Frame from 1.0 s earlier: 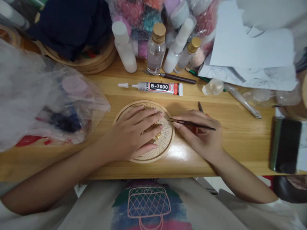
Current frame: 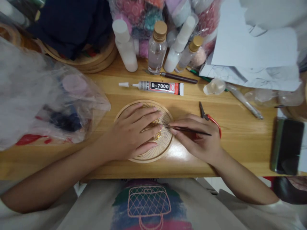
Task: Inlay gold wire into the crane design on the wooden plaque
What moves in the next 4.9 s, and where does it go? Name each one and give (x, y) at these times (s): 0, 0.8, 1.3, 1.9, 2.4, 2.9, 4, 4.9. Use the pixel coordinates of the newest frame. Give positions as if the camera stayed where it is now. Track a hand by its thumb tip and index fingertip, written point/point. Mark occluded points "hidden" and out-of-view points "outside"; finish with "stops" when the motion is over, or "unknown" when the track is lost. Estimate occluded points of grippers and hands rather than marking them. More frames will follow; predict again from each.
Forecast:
black tweezers: (189, 130) (191, 123) (207, 109) (204, 115) (171, 125) (170, 127) stops
round wooden plaque with crane design: (144, 130) (144, 130) (146, 135) (147, 146) (143, 146) stops
left hand: (157, 144)/(162, 131) (156, 140)/(161, 129) (145, 119)/(153, 107) (148, 112)/(152, 109) (147, 120)/(155, 111) stops
right hand: (172, 130)/(168, 128) (173, 126)/(170, 123) (183, 110)/(183, 107) (174, 119)/(175, 114) (152, 127)/(151, 126) (151, 128)/(149, 127) stops

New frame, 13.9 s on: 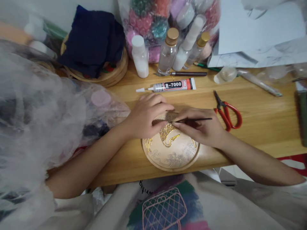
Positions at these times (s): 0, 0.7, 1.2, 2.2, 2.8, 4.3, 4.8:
black tweezers: (193, 119) (193, 120) (193, 120) (193, 119) (192, 119) (232, 92) (236, 91)
left hand: (168, 120)/(173, 111) (168, 118)/(173, 110) (168, 120)/(173, 111) (170, 122)/(173, 111) (171, 122)/(173, 112) (163, 102)/(167, 97) (155, 156)/(156, 154)
right hand: (174, 125)/(173, 125) (175, 124)/(172, 125) (174, 125)/(174, 124) (175, 125)/(173, 125) (175, 124)/(172, 124) (208, 93)/(207, 94) (220, 92)/(211, 97)

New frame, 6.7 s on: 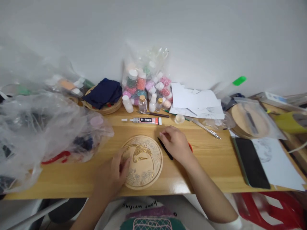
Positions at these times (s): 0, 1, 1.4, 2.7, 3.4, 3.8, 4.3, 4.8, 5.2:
left hand: (128, 158)/(126, 150) (127, 154)/(127, 145) (126, 154)/(127, 145) (126, 154)/(128, 146) (137, 137)/(140, 134) (142, 130)/(144, 131) (126, 122)/(129, 122) stops
right hand: (161, 134)/(161, 138) (157, 126)/(151, 124) (151, 116)/(149, 115) (149, 117)/(150, 120) (147, 128)/(147, 131) (159, 124)/(155, 124) (150, 119)/(150, 120) (152, 118)/(152, 118) (155, 116)/(156, 119)

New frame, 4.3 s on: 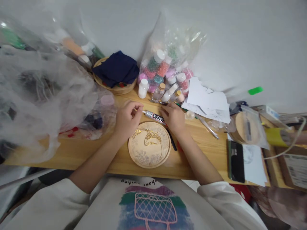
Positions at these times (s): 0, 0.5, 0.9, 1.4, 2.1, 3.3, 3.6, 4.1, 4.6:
right hand: (162, 110)/(160, 110) (163, 108)/(161, 108) (166, 107)/(165, 110) (166, 107)/(165, 109) (166, 108)/(166, 108) (159, 129)/(157, 130) (159, 126)/(159, 128) (159, 128)/(158, 128) (160, 124)/(161, 130)

